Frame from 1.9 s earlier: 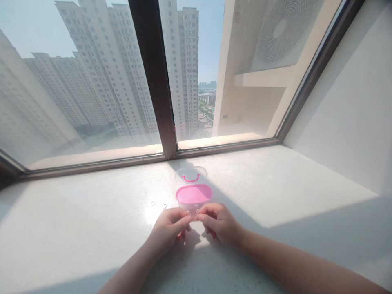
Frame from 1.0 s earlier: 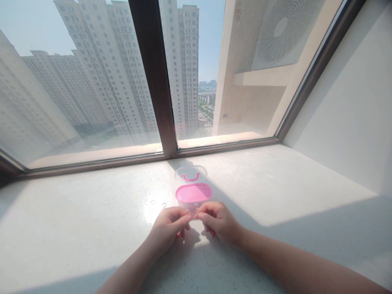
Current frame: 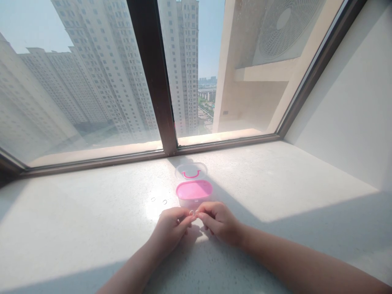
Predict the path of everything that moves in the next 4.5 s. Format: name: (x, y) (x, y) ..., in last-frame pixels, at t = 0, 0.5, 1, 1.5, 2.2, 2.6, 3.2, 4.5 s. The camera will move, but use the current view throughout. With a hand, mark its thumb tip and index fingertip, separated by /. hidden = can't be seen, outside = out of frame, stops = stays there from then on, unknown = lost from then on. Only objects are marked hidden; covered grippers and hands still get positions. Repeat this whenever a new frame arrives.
left hand: (195, 215)/(194, 229) (196, 222)/(195, 235) (195, 219)/(194, 232) (196, 222)/(198, 229) (185, 208)/(186, 195) (185, 209)/(187, 198) (185, 208)/(185, 199) (162, 207)/(162, 215)
right hand: (198, 215)/(199, 226) (200, 223)/(205, 233) (200, 224)/(195, 226) (202, 222)/(201, 224) (214, 191)/(211, 194) (214, 191)/(211, 195) (213, 190)/(211, 193) (197, 239)/(191, 239)

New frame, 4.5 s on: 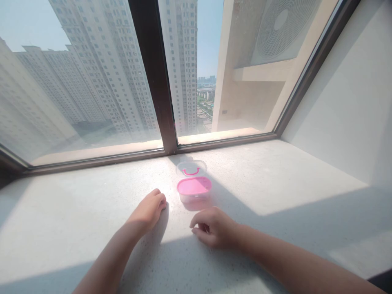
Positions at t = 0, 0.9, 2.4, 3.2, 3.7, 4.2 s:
small thin metal ring: hidden (165, 197) (179, 200) (166, 194) (176, 198) (180, 200)
small thin metal ring: hidden hidden (182, 213) (193, 207) (201, 203) (206, 194)
left hand: (164, 203)/(164, 211) (165, 194)/(163, 189) (180, 201)/(179, 204) (169, 195)/(168, 197) (176, 198)/(175, 198) (178, 199)/(177, 200)
right hand: (197, 231)/(192, 231) (175, 218)/(169, 202) (186, 230)/(187, 224) (172, 209)/(172, 208) (204, 206)/(204, 207) (206, 196)/(205, 198)

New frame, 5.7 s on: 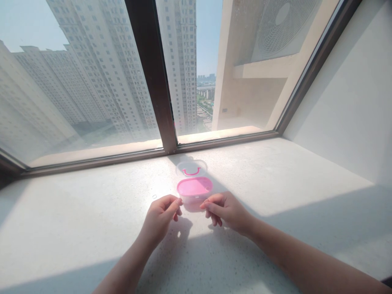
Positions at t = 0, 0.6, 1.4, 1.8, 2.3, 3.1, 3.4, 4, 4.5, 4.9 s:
left hand: (181, 199)/(180, 213) (187, 206)/(189, 205) (180, 203)/(178, 216) (175, 202)/(168, 214) (186, 202)/(182, 215) (186, 203)/(187, 212) (185, 202)/(185, 210) (182, 199)/(183, 206) (181, 197)/(181, 205) (186, 203)/(187, 211)

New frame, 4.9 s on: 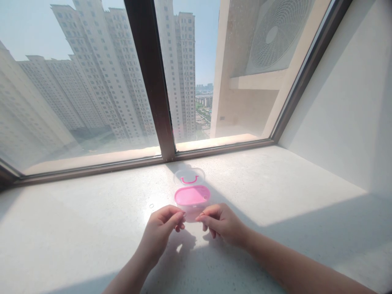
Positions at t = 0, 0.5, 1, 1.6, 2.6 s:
small thin metal ring: (184, 213) (195, 221) (196, 225) (182, 211) (179, 208)
left hand: (184, 213)/(185, 221) (194, 221)/(197, 225) (195, 226)/(195, 237) (184, 210)/(182, 220) (180, 208)/(179, 215)

